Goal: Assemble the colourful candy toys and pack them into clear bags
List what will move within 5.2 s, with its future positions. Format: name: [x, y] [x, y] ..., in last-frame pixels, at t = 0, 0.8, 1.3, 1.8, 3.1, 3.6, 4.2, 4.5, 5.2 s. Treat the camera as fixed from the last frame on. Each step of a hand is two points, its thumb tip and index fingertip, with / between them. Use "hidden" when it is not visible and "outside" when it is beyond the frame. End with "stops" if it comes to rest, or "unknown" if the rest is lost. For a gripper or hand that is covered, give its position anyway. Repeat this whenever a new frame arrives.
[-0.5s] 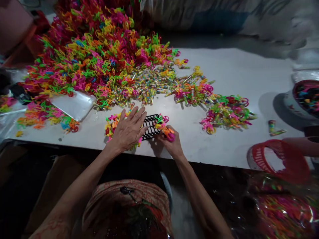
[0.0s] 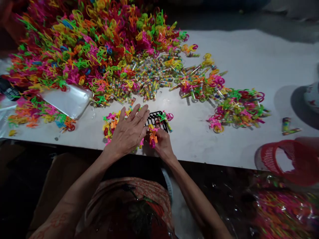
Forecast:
orange and magenta candy toy: [153, 137] [142, 143] [142, 143] [142, 143] [142, 143] [142, 143] [142, 143] hidden hidden
green and pink candy toy: [166, 119] [164, 121] [166, 122] hidden [146, 111] [146, 111] [146, 111] [146, 111] hidden
green, orange and yellow candy toy: hidden hidden hidden hidden [171, 121] [156, 140] [152, 137] [151, 139] [144, 143]
left hand: [144, 126]/[149, 112] [150, 132]/[150, 114] [145, 135]/[149, 117] [146, 135]/[150, 116] [145, 133]/[150, 116] [146, 133]/[151, 117] [146, 133]/[151, 119] [146, 133]/[152, 119] [149, 132]/[158, 113]
right hand: [147, 135]/[148, 139] [160, 131]/[157, 129] [158, 127]/[160, 127] unknown

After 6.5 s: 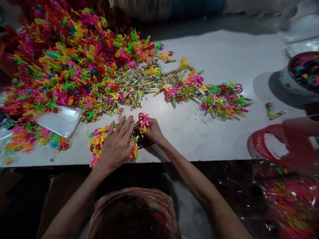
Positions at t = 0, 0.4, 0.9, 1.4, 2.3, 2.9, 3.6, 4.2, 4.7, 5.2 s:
pink, red and yellow candy toy: [144, 121] [136, 121] hidden hidden hidden hidden hidden hidden hidden hidden
pink and lime candy toy: [170, 92] [170, 92] [171, 94] [157, 117] [140, 148] [141, 143] hidden hidden hidden hidden
yellow and green candy toy: hidden hidden hidden hidden hidden hidden hidden [181, 113] [153, 126] [140, 126]
left hand: [133, 138]/[137, 119] [135, 138]/[139, 122] [133, 136]/[139, 123] [133, 137]/[138, 122] [136, 138]/[138, 122] [137, 138]/[138, 122] [139, 140]/[142, 122] stops
right hand: [137, 127]/[141, 129] [136, 129]/[133, 129] [173, 101]/[177, 104] [153, 128]/[157, 128] [140, 146]/[140, 149] [140, 145]/[139, 148] unknown

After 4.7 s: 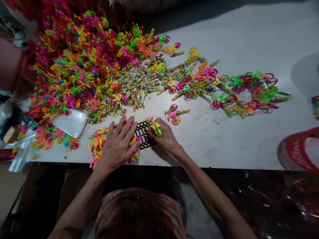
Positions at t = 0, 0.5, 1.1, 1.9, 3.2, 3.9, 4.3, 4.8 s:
yellow and green candy toy: [155, 127] [143, 127] hidden hidden hidden hidden hidden hidden
pink bicycle candy toy: [174, 114] [174, 114] [170, 116] [154, 131] [161, 126] [147, 142] [141, 148] hidden
left hand: [138, 141]/[139, 122] [139, 141]/[140, 122] [138, 140]/[139, 123] [138, 141]/[140, 123] [111, 133]/[121, 116] [137, 141]/[141, 126] [137, 142]/[142, 127] [135, 141]/[140, 128]
right hand: [147, 130]/[151, 132] [137, 128]/[136, 128] [182, 116]/[182, 119] [150, 136]/[153, 132] [163, 131]/[166, 132] [144, 143]/[145, 147] [148, 144]/[145, 141] [211, 109]/[205, 108]

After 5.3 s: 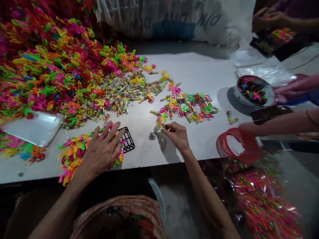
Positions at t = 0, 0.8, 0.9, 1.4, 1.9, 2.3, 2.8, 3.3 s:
yellow and lime candy toy: [161, 121] [131, 123] [126, 123] [120, 126] hidden hidden hidden hidden
green and magenta bicycle candy toy: hidden [160, 114] [160, 114] [160, 114] [147, 116] [146, 116] [134, 135] [126, 141]
left hand: [121, 143]/[125, 130] [121, 142]/[124, 124] [121, 142]/[124, 124] [122, 142]/[126, 127] [123, 138]/[127, 124] [123, 138]/[127, 124] [119, 138]/[126, 123] [126, 139]/[127, 124]
right hand: [163, 128]/[164, 129] [122, 129]/[124, 129] [121, 129]/[123, 129] [124, 131]/[121, 131] [147, 127]/[142, 126] [145, 120]/[147, 123] [127, 143]/[132, 142] [127, 145]/[124, 146]

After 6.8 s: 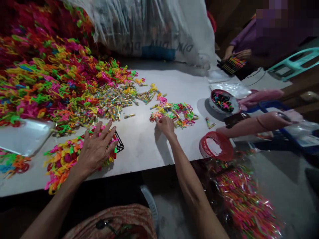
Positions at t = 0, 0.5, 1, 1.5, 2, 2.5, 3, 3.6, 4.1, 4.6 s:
orange, red and magenta candy toy: hidden [143, 137] [136, 141] [129, 144] hidden hidden hidden hidden hidden hidden
green and red candy toy: hidden hidden hidden hidden [168, 121] [144, 127] [132, 129] hidden hidden hidden
orange, yellow and pink candy toy: hidden hidden hidden hidden hidden [181, 123] [181, 123] [174, 121] [161, 124] [148, 131]
left hand: [117, 140]/[118, 128] [124, 145]/[132, 139] [127, 144]/[127, 143] [131, 149]/[136, 139] [130, 139]/[133, 128] stops

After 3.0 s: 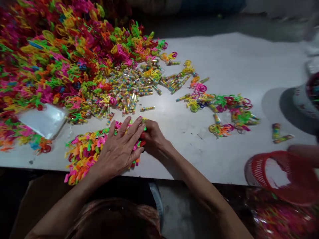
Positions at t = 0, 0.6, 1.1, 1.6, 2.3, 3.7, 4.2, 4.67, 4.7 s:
black plastic grid rack: [107, 149] [107, 149] [107, 149] [107, 149] [107, 149] [111, 150] [115, 155] stops
orange, yellow and pink candy toy: [220, 130] [209, 125] [186, 128] [163, 136] [141, 149] hidden hidden hidden hidden
left hand: [140, 145]/[143, 124] [136, 145]/[145, 127] [138, 145]/[144, 126] [138, 144]/[142, 126] [141, 146]/[142, 126] [76, 161]/[81, 145] [95, 147]/[90, 125] [88, 132]/[98, 115] [87, 133]/[98, 116]
right hand: [132, 132]/[133, 132] [206, 122]/[200, 121] [184, 134]/[185, 133] [159, 144]/[158, 136] [141, 150]/[139, 151] [124, 151]/[137, 127] [116, 146]/[133, 123] unknown

